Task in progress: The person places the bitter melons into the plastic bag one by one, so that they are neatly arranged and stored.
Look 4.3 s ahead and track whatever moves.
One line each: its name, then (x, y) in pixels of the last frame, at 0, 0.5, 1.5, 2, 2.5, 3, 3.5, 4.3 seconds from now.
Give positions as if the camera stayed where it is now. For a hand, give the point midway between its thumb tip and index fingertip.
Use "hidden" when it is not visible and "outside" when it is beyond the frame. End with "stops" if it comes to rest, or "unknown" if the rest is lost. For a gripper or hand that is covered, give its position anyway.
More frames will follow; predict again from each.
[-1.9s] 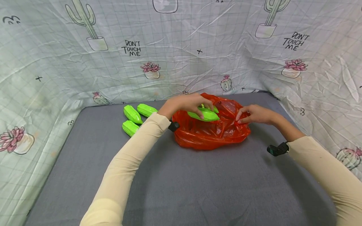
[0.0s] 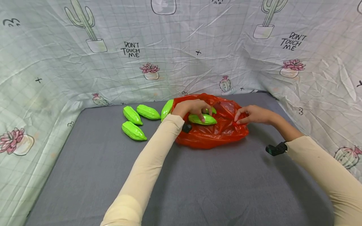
left hand: (208, 119) (208, 118) (139, 131) (127, 133) (129, 132) (131, 131) (131, 131) (134, 133)

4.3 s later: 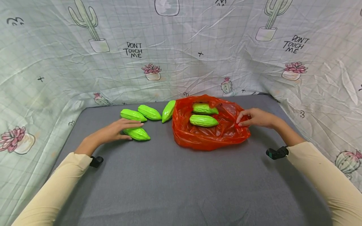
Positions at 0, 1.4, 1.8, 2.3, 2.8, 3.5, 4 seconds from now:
green bitter melon: (137, 133) (142, 128) (141, 128) (142, 128) (145, 127) (158, 128) (165, 124)
left hand: (135, 133) (144, 130) (143, 129) (143, 128) (148, 130) (161, 130) (168, 127)

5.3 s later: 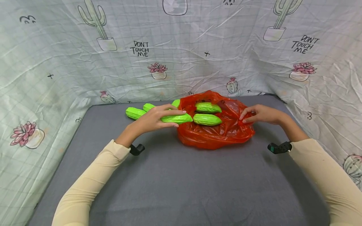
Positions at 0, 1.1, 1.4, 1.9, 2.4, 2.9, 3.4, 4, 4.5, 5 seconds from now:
green bitter melon: (176, 118) (180, 115) (184, 115) (190, 115) (198, 113) (205, 109) (206, 106) (209, 106) stops
left hand: (180, 121) (184, 119) (187, 119) (194, 119) (202, 117) (209, 109) (209, 106) (211, 106) (211, 108) (212, 109)

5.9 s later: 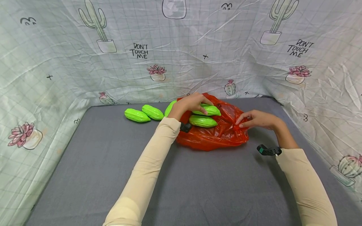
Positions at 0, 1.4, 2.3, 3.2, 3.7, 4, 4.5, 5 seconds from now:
green bitter melon: (207, 110) (206, 111) (202, 115) (208, 115) stops
left hand: (211, 111) (211, 111) (207, 116) (196, 112) (166, 113) (154, 114) (142, 114) (138, 117)
right hand: (238, 126) (237, 126) (236, 127) (238, 127) (239, 127) (240, 127) (243, 127) (245, 128)

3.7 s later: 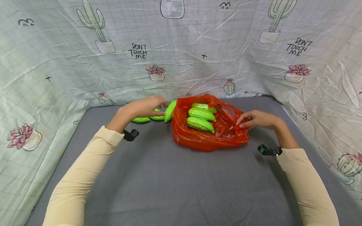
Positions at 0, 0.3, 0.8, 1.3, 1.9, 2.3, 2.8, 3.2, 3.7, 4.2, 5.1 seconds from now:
left hand: (165, 113) (153, 114) (141, 115) (138, 117) (138, 118) (138, 119) (138, 119) (138, 119) (138, 120) (138, 120) (142, 115)

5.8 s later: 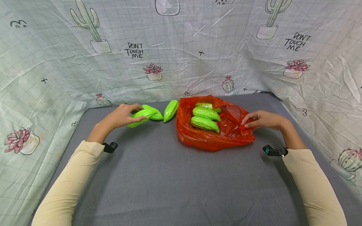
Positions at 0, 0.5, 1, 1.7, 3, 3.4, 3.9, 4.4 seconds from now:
green bitter melon: (141, 117) (143, 115) (143, 111) (145, 109) (157, 111) (162, 110) (169, 108) (181, 107)
left hand: (142, 114) (143, 113) (144, 110) (146, 110) (160, 111) (164, 110) (172, 108) (183, 107)

